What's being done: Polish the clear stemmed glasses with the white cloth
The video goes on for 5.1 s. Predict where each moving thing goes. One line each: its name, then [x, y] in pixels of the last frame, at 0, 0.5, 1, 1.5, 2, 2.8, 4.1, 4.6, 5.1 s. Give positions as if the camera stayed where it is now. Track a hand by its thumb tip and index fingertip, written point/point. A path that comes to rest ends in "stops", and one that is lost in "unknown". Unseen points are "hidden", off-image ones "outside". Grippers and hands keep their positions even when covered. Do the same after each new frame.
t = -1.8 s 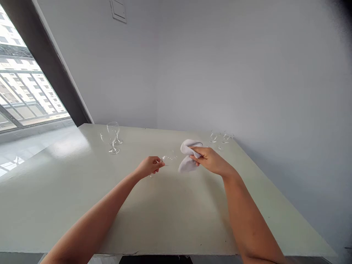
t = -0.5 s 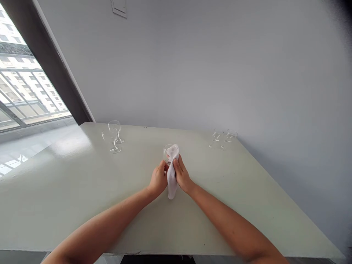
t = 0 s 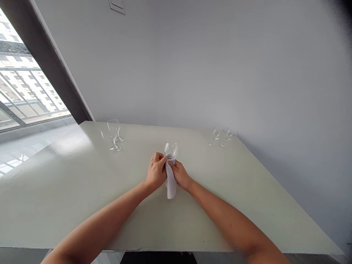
white cloth: [171, 180] [178, 182] [167, 172] [166, 168] [168, 187] [176, 158] [177, 166] stops
clear stemmed glass: [171, 155] [167, 158] [155, 151] [158, 155] [154, 149] [161, 150] [206, 140] [205, 137] [207, 136]
left hand: [165, 165]/[167, 167] [166, 161]/[169, 153] [158, 151]/[155, 148] [158, 151]/[162, 153] [161, 153]/[162, 147] [162, 158]/[160, 148] [175, 174]/[177, 164] stops
right hand: [168, 161]/[164, 163] [169, 166]/[166, 171] [171, 158]/[169, 160] [167, 168]/[163, 166] [165, 168]/[163, 170] [182, 150]/[180, 154] [199, 143]/[198, 142] [201, 139]/[200, 139] [202, 138]/[203, 137]

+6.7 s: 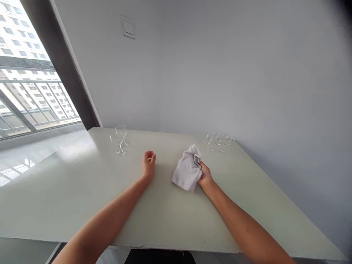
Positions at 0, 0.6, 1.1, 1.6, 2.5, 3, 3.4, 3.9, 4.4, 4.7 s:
white cloth: [188, 169] [174, 177] [183, 176] [184, 178] [181, 181] [179, 185] [175, 178] [184, 185] stops
clear stemmed glass: [118, 144] [118, 144] [118, 144] [120, 145] [171, 164] [173, 169] [173, 168] [174, 180] [178, 178] [175, 176]
left hand: [155, 155]/[154, 153] [175, 166]/[174, 160] [127, 147]/[120, 146] [128, 146]/[126, 144] [175, 169]/[170, 157] [177, 174]/[174, 162] [173, 168]/[173, 159] [180, 185]/[178, 184] [177, 182]/[173, 188] [169, 164]/[172, 172]
right hand: [194, 159]/[192, 160] [183, 168]/[180, 169] [190, 163]/[190, 163] [188, 167]/[188, 165] [179, 173]/[175, 163] [184, 177]/[176, 168] [176, 175]/[175, 176] [187, 190]/[188, 191] [191, 192]/[191, 196] [189, 184]/[191, 191]

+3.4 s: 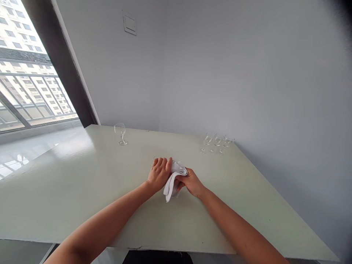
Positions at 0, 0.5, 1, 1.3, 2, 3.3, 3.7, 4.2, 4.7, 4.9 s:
white cloth: [174, 178] [183, 185] [187, 187] [185, 186] [186, 176] [190, 190] [190, 191] [180, 180] [184, 180] [179, 180]
clear stemmed glass: [172, 169] [173, 181] [178, 179] [175, 177] [178, 166] [178, 175] [179, 176] [179, 168] stops
left hand: [171, 168]/[172, 159] [179, 186]/[176, 184] [176, 183]/[172, 188] [169, 164]/[171, 173] [162, 167]/[163, 158] [169, 170]/[167, 160] [163, 160]/[167, 163] [173, 168]/[178, 162] [173, 173]/[176, 170] [173, 169]/[176, 166]
right hand: [174, 175]/[174, 176] [186, 191]/[186, 192] [189, 193]/[190, 197] [188, 185]/[190, 192] [188, 177]/[187, 182] [193, 182]/[189, 177] [195, 181]/[191, 177] [188, 172]/[187, 175] [187, 175]/[187, 177] [187, 171]/[186, 174]

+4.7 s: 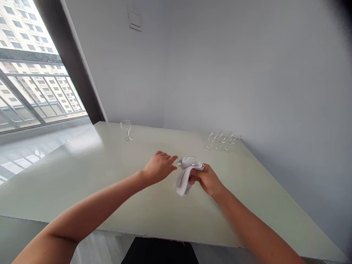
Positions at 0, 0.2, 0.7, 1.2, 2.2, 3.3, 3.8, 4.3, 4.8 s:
white cloth: [187, 174] [182, 174] [190, 169] [184, 161] [177, 160] [171, 158] [171, 164] [166, 184] [166, 184]
clear stemmed glass: [182, 163] [181, 162] [175, 172] [178, 168] [177, 149] [160, 153] [156, 148] [164, 149] [175, 148]
left hand: [177, 167]/[179, 165] [176, 163]/[179, 160] [176, 171]/[175, 179] [172, 171]/[172, 175] [173, 156]/[173, 155] [164, 150]/[168, 153] [161, 148]/[160, 149] [169, 151]/[161, 142] [176, 159]/[168, 147]
right hand: [190, 170]/[190, 171] [189, 166]/[189, 169] [196, 175]/[189, 179] [183, 178]/[177, 166] [178, 155]/[176, 157] [171, 166]/[165, 165] [170, 167]/[168, 166] [174, 157]/[171, 152] [178, 155]/[177, 152]

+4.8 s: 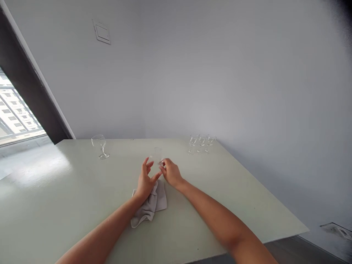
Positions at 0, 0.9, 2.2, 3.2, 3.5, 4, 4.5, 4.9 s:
white cloth: [151, 203] [151, 203] [140, 206] [167, 168] [147, 185] [154, 186] [163, 173] [155, 184]
clear stemmed glass: [157, 159] [200, 147] [192, 152] stops
clear stemmed glass: [101, 147] [101, 147] [98, 148] [143, 164] [139, 171] [143, 171] [150, 170] [146, 170]
left hand: [160, 172]/[150, 159] [159, 174]/[156, 167] [108, 150]/[91, 148] [144, 169]/[138, 157] [144, 174]/[141, 162] [147, 174]/[146, 167] [151, 175]/[152, 169] [146, 174]/[147, 166]
right hand: [162, 166]/[161, 164] [196, 154]/[197, 154] [137, 209]/[139, 201] [166, 158]/[167, 158] [147, 180]/[145, 177] [153, 167]/[153, 174] [159, 171]/[160, 173] [152, 169]/[152, 173]

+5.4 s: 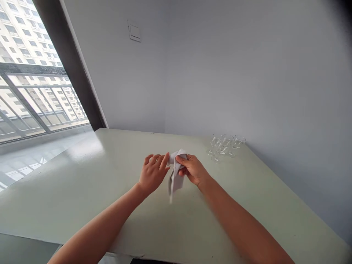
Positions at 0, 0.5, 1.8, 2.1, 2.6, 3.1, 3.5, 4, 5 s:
white cloth: [177, 172] [179, 173] [175, 155] [167, 164] [164, 185] [170, 156] [177, 155] [164, 171] [151, 197]
clear stemmed glass: [169, 159] [168, 170] [169, 161] [164, 160] [161, 163] [157, 162] [146, 158] [156, 160] [156, 160]
left hand: [167, 166]/[169, 155] [172, 176]/[171, 171] [171, 169]/[165, 152] [167, 166]/[157, 151] [166, 162]/[165, 155] [162, 158]/[160, 157] [147, 150]/[145, 153] [156, 153]/[161, 159] unknown
right hand: [175, 158]/[176, 164] [183, 178]/[179, 178] [184, 151]/[176, 153] [172, 162]/[165, 169] [167, 172]/[165, 176] [167, 172]/[163, 160] [171, 164]/[169, 164] [165, 177]/[157, 174] [166, 172]/[165, 166]

